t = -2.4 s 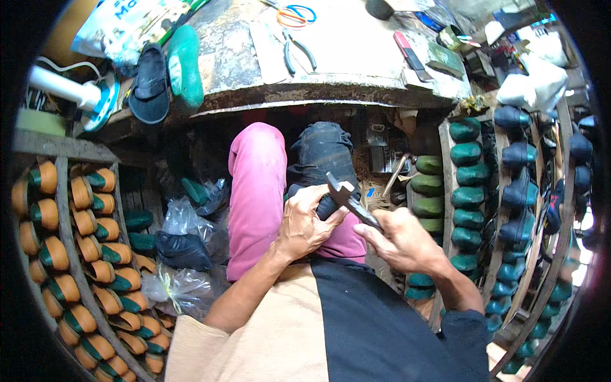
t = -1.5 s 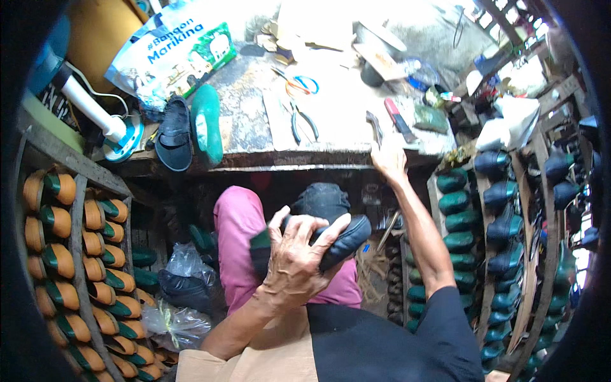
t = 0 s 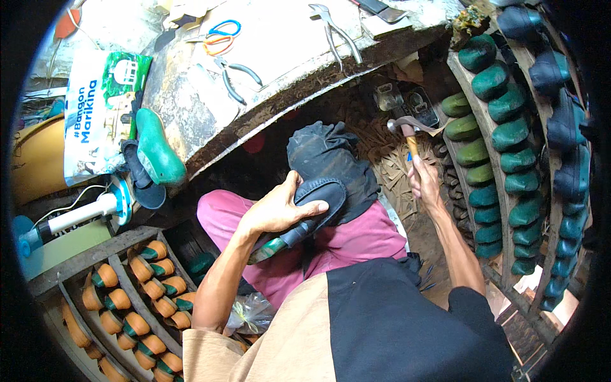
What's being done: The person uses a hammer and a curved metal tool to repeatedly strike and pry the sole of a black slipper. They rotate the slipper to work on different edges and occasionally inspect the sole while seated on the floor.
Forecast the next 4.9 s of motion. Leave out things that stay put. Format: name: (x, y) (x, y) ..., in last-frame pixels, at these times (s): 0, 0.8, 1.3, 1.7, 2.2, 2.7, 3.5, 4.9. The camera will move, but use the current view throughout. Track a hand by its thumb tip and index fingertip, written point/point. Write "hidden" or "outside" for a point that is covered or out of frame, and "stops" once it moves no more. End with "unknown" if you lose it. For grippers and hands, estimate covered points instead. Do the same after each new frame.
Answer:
black loafer on green last: (304, 216) (306, 212) (312, 209) (315, 222) (300, 203) (307, 200) (300, 245) (288, 179)
metal lasting pincers: (334, 31) (334, 31) (334, 31) (334, 31) (334, 31) (334, 31) (334, 31) (344, 126)
wooden-handled hammer: (411, 145) (375, 178) (422, 174) (412, 182) (428, 120) (419, 139) stops
left hand: (327, 208)/(302, 186) (331, 204)/(303, 182) (331, 200)/(304, 179) (333, 210)/(316, 192) (267, 198)/(284, 181) (289, 193)/(286, 168) (274, 239)/(296, 224) (276, 153)/(263, 130)
right hand: (418, 156)/(413, 175) (391, 184)/(406, 211) (432, 177)/(408, 212) (413, 184)/(406, 201) (427, 137)/(430, 116) (428, 158)/(437, 136) (322, 253)/(287, 229) (345, 130)/(342, 144)

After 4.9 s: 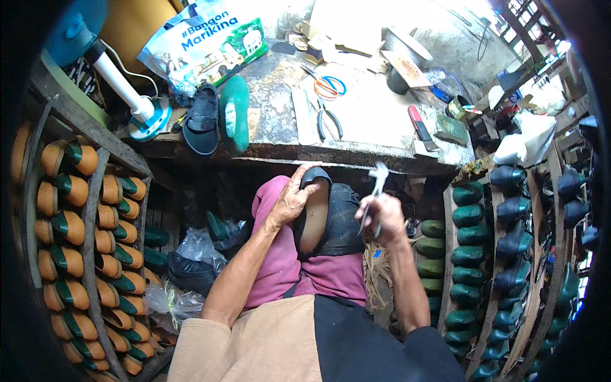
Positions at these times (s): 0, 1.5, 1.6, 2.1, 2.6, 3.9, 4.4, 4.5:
black loafer on green last: (314, 208) (316, 215) (316, 215) (285, 222) (299, 225) (315, 239) (319, 278) (320, 278)
metal lasting pincers: (374, 194) (330, 207) (329, 210) (359, 266) (354, 265) (363, 271) (355, 258) (355, 257)
left hand: (319, 186)/(321, 165) (315, 199)/(325, 170) (311, 202)/(323, 172) (237, 228)/(238, 202) (307, 251)/(330, 216) (323, 252)/(314, 221) (326, 327)/(332, 281) (329, 326)/(332, 282)
right hand: (371, 198)/(363, 205) (323, 220)/(330, 230) (323, 225)/(331, 235) (350, 277)/(350, 288) (345, 275)/(345, 287) (355, 281)/(352, 294) (348, 267)/(347, 284) (348, 267)/(347, 284)

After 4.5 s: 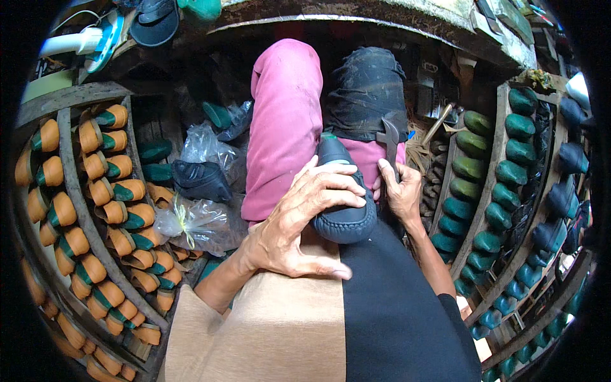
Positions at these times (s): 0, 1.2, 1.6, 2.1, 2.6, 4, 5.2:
black loafer on green last: (342, 194) (350, 120) (351, 121) (355, 125) (356, 118) (351, 138) (356, 150)
metal lasting pincers: (390, 149) (374, 155) (381, 151) (385, 151) (376, 148) (437, 155) (407, 143)
left hand: (350, 267)/(359, 203) (360, 123)/(362, 82) (367, 141)/(361, 78) (366, 114)/(367, 98) (372, 113)/(372, 97) (372, 145)/(369, 119) (373, 159)/(373, 132)
right hand: (381, 162)/(377, 184) (374, 194)/(361, 180) (377, 177)/(380, 190) (387, 170)/(382, 187) (370, 180)/(379, 193) (423, 176)/(409, 203) (398, 183)/(403, 207)

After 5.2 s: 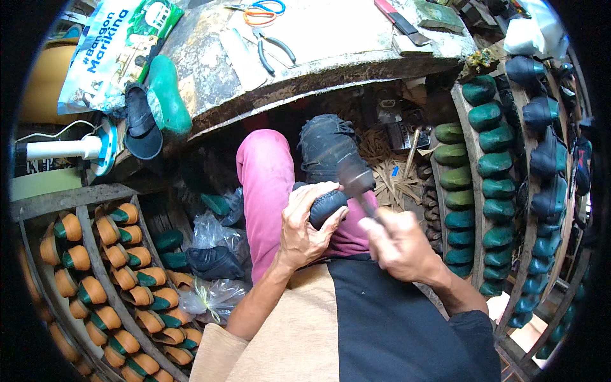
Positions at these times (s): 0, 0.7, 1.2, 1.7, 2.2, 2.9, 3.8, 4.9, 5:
black loafer on green last: (325, 208) (319, 206) (311, 172) (310, 169) (308, 164) (310, 170) stops
metal lasting pincers: (361, 189) (347, 194) (363, 77) (327, 12) (321, 28) (353, 134) (342, 159) (349, 134) (336, 148)
left hand: (342, 210)/(334, 189) (338, 210)/(330, 188) (323, 158)/(319, 151) (320, 150)/(315, 146) (320, 150)/(314, 144) (324, 159)/(319, 148) (320, 156)/(315, 147) stops
right hand: (362, 224)/(375, 243) (352, 224)/(367, 239) (365, 107)/(376, 95) (329, 23)/(331, 17) (324, 34)/(324, 23) (328, 144)/(328, 145) (336, 180)/(335, 153) (337, 169)/(338, 160) (335, 167)/(335, 162)

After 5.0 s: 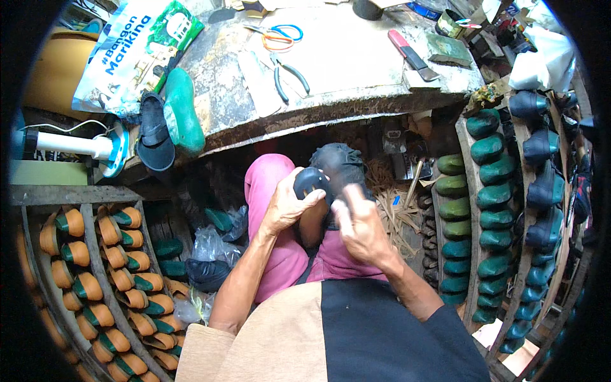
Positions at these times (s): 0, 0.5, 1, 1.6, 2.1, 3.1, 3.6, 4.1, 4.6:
black loafer on green last: (311, 201) (310, 203) (311, 203) (315, 217) (319, 219) (335, 221) (326, 224) stops
metal lasting pincers: (342, 183) (340, 186) (361, 215) (374, 237) (349, 238) (367, 232) (353, 232) (350, 238) (346, 255)
left hand: (323, 192)/(319, 179) (324, 196)/(317, 179) (325, 194)/(312, 160) (327, 199)/(319, 166) (326, 217)/(329, 179) (350, 218)/(340, 190) (337, 217)/(333, 187) (346, 204)/(352, 188) (344, 221)/(345, 199)
right hand: (339, 201)/(340, 196) (336, 210)/(339, 208) (364, 237)/(370, 224) (367, 257)/(382, 268) (355, 258)/(350, 266) (373, 255)/(370, 262) (357, 255)/(362, 266) (350, 261)/(362, 269) (343, 271)/(356, 276)

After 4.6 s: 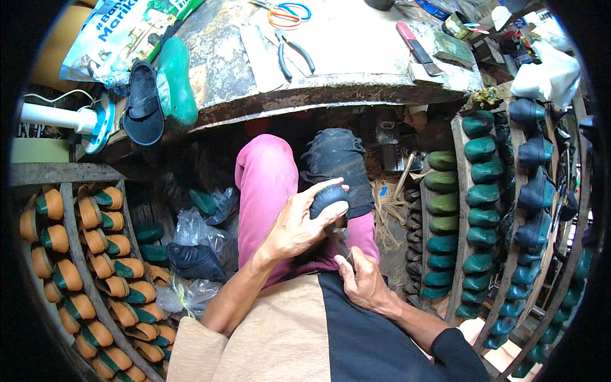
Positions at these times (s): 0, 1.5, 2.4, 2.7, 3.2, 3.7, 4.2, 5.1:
black loafer on green last: (327, 212) (323, 204) (342, 217) (343, 216) (318, 200) (312, 195) (310, 197) (321, 198)
metal lasting pincers: (340, 243) (341, 229) (372, 210) (367, 208) (364, 121) (351, 67) (347, 36) (343, 39)
left hand: (343, 207)/(343, 185) (345, 192)/(349, 181) (358, 221)/(356, 202) (359, 214)/(358, 198) (339, 173)/(339, 167) (329, 166)/(333, 162) (326, 167)/(330, 161) (340, 173)/(341, 166)
right hand: (337, 260)/(350, 265) (339, 248)/(349, 257) (377, 238)/(387, 245) (376, 234)/(386, 238) (354, 144)/(367, 136) (347, 83)/(347, 80) (346, 48)/(349, 42) (343, 55)/(346, 52)

